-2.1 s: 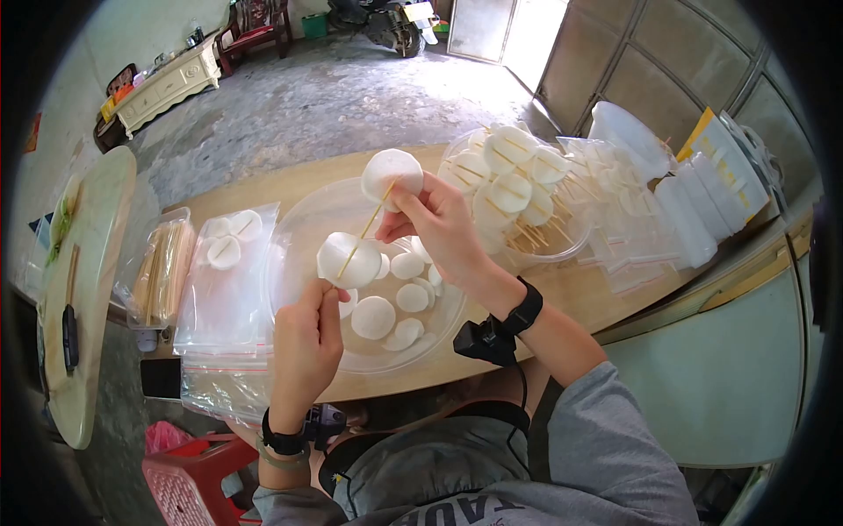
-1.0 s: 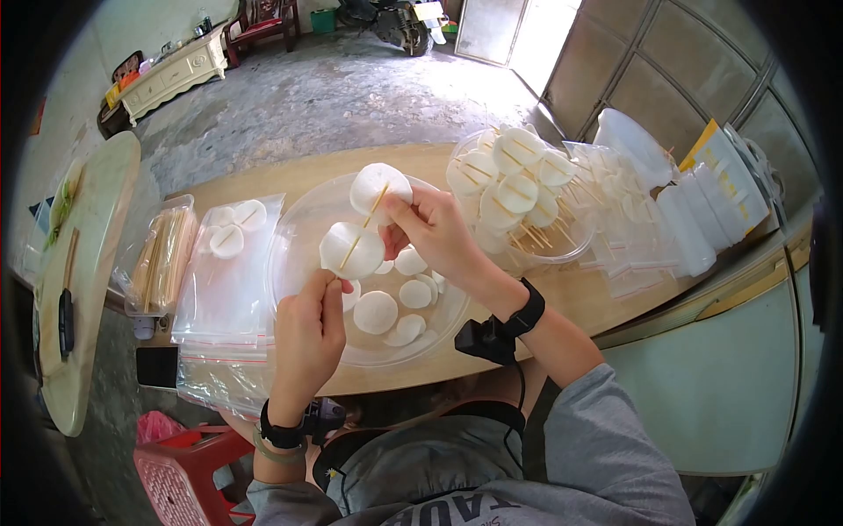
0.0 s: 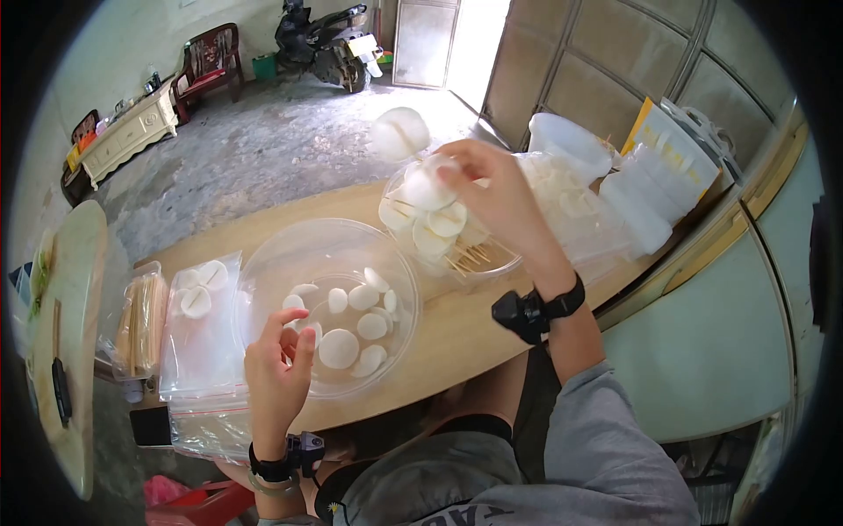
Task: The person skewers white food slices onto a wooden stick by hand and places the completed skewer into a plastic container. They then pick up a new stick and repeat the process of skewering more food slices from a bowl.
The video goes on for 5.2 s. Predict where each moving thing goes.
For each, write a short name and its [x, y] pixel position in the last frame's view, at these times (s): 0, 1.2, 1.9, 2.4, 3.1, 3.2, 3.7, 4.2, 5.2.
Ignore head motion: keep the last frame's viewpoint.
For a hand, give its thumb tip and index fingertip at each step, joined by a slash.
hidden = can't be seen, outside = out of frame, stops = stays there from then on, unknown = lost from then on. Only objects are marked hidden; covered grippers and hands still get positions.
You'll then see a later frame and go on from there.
wooden skewer with two white slices: [416, 160] [449, 197] [467, 242] [467, 246] [514, 241] [522, 245] [522, 246] [524, 240] [511, 255]
right hand: [439, 173]/[436, 162] [488, 183]/[492, 172] [477, 213]/[488, 170] [481, 259]/[493, 233] [543, 256]/[536, 239] [555, 256]/[546, 242] [561, 242]/[546, 236] [540, 209]/[535, 208] [523, 242]/[518, 224]

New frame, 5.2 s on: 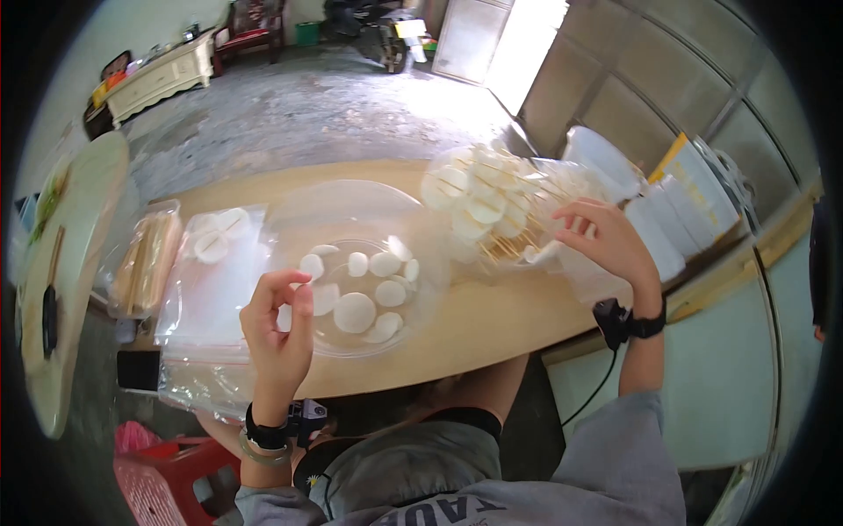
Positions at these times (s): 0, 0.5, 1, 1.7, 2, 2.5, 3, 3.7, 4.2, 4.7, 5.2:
thin wooden stick: hidden hidden hidden hidden hidden [125, 274] [273, 248] [291, 244] [308, 211] [324, 221] [329, 224]
large round white slice: [353, 312] [353, 312] [353, 312] [353, 312] [353, 312] [353, 312] [353, 312] [351, 305] [372, 207] [380, 210] [389, 195]
left hand: [302, 286]/[305, 279] [141, 304]/[138, 295] [130, 301]/[126, 297] [130, 289]/[128, 287] [129, 292]/[127, 291] [126, 290]/[122, 291] [263, 261]/[270, 254] [281, 265]/[293, 264] [291, 257]/[293, 268] [299, 262]/[298, 269] [298, 266]/[301, 266]
right hand: [560, 241]/[557, 223] [386, 304]/[365, 280] [389, 332]/[377, 315] [376, 324]/[374, 320] [371, 319]/[370, 317] [353, 295]/[354, 290] [369, 312]/[360, 302] [364, 309]/[344, 300] [374, 211]/[379, 193] [367, 231]/[371, 198] [384, 203]/[384, 179]

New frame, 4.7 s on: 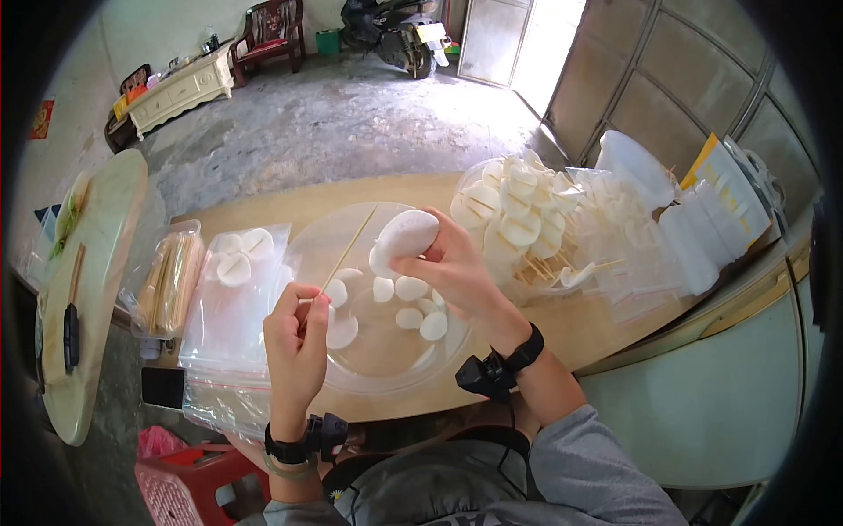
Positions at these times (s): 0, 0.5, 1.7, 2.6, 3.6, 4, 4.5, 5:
thin wooden stick: [346, 251] [352, 255] [374, 265] stops
large round white slice: [406, 238] [415, 221] [414, 220] [396, 233] [426, 208] [417, 214] [412, 217] [408, 224]
left hand: [321, 296]/[321, 302] [320, 299]/[324, 299] [335, 306]/[342, 303] [340, 305]/[345, 298] [333, 308]/[339, 311] [335, 310]/[341, 309] stops
right hand: [393, 262]/[396, 225] [411, 230]/[411, 202] [416, 230]/[415, 214] [402, 236]/[404, 219] [437, 208]/[429, 208] [425, 217]/[412, 210] [417, 222]/[410, 218] [402, 237]/[404, 227]

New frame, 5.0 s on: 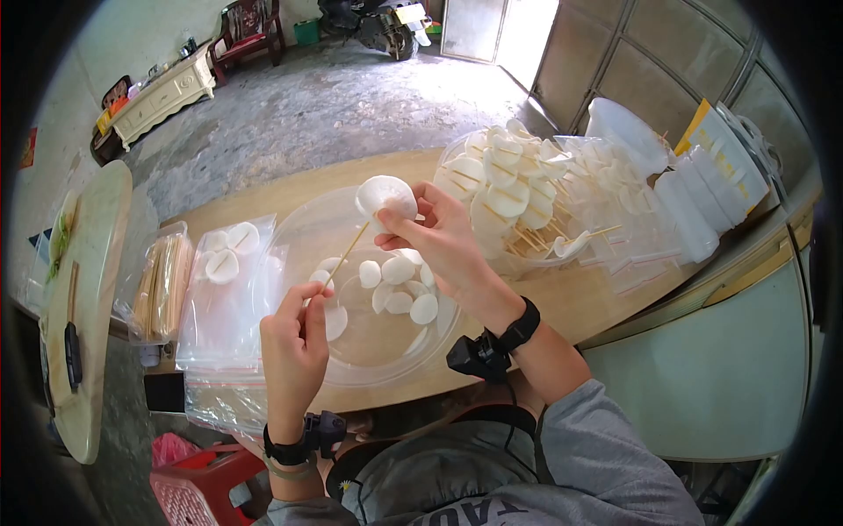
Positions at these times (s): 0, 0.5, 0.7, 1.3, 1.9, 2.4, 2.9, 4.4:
thin wooden stick: [350, 250] [350, 242] [347, 245] [344, 247] [296, 234] [285, 213] [283, 214] [336, 229]
large round white slice: [386, 203] [371, 211] [368, 214] [335, 262] [296, 252] [284, 253] [283, 254] [318, 266]
white slice with a cut edge: [335, 321] [335, 321] [335, 321] [335, 321] [335, 321] [332, 322] [339, 333] [379, 174]
left hand: [319, 296]/[323, 290] [319, 293]/[325, 288] [317, 295]/[323, 289] [320, 292]/[321, 293] [285, 283]/[299, 291] [274, 283]/[292, 294] [273, 285]/[290, 294] [298, 290]/[310, 297]
right hand: [381, 216]/[383, 206] [382, 207]/[388, 205] [380, 209]/[389, 215] [343, 268]/[355, 272] [337, 294]/[339, 282] [383, 351]/[331, 333] [370, 348]/[344, 340] [382, 186]/[378, 174]

